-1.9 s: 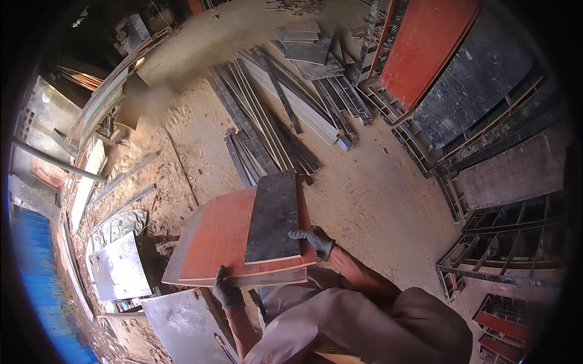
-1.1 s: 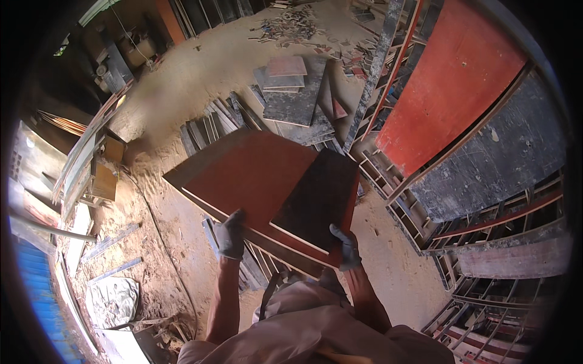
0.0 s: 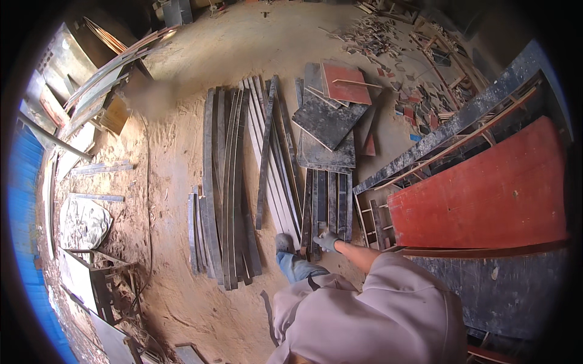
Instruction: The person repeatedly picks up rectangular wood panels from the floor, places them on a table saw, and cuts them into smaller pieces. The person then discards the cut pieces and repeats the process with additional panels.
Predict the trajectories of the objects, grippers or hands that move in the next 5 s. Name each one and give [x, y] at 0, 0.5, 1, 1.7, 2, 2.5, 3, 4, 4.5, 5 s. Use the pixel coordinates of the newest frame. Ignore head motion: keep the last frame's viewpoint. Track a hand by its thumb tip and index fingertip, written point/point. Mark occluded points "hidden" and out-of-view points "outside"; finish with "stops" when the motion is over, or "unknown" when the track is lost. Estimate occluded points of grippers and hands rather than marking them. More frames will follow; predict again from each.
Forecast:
worn plywood panel with red edge: hidden outside outside outside outside outside outside outside [118, 344] [123, 339]
left hand: [251, 339]/[249, 343] [302, 351]/[299, 351] outside outside outside outside outside outside outside outside
right hand: [313, 239]/[320, 243] [327, 265]/[334, 265] [275, 315]/[280, 314] outside outside outside outside [120, 354]/[117, 350] [119, 322]/[120, 318] [128, 324]/[128, 318]

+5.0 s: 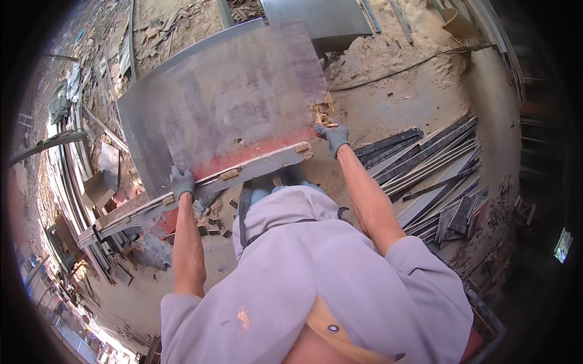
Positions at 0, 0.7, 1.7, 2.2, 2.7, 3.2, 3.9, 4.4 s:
worn plywood panel with red edge: [241, 102] [233, 78] [217, 45] [224, 65] [221, 46] [227, 52] [229, 27] [229, 16]
metal sliding saw table with fence: [205, 114] [205, 114] [191, 68] [194, 84] [191, 69] [195, 73] [201, 45] [199, 33]
left hand: [185, 169]/[173, 168] [189, 148]/[168, 152] [175, 111]/[157, 114] [188, 138]/[172, 131] [181, 122]/[167, 113] [185, 131]/[170, 119] [179, 96]/[167, 87] [176, 77]/[167, 71]
right hand: [315, 125]/[321, 119] [314, 111]/[324, 112] [306, 69]/[313, 72] [319, 94]/[324, 95] [312, 76]/[317, 76] [317, 85]/[323, 85] [319, 54]/[323, 55] [314, 35]/[318, 37]

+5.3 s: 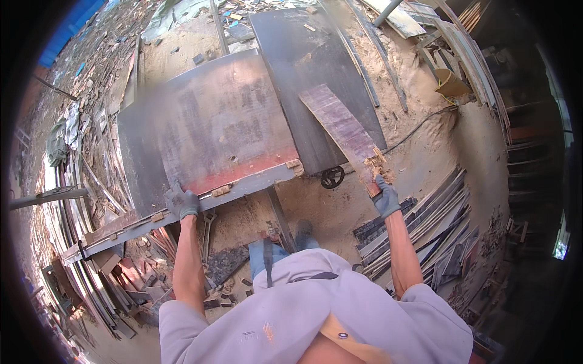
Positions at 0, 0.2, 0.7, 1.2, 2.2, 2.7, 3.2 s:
worn plywood panel with red edge: [228, 126] [219, 129] [215, 122] stops
purplish plywood strip: [344, 132] [326, 110] [295, 100] [274, 158] [275, 146] [251, 153] [293, 233]
metal sliding saw table with fence: [206, 136] [200, 140] [194, 137] [194, 137] [205, 128] [196, 134] [222, 208]
left hand: [186, 192]/[174, 180] [184, 200]/[170, 187] [231, 98]/[203, 89] [242, 181]/[221, 168] [232, 168]/[223, 157] [224, 177]/[217, 162] [263, 259]/[261, 246]
right hand: [378, 176]/[374, 171] [375, 149]/[370, 145] [363, 102]/[361, 101] [328, 145]/[324, 135] [336, 134]/[345, 127] [389, 143]/[393, 149] [330, 224]/[337, 218]

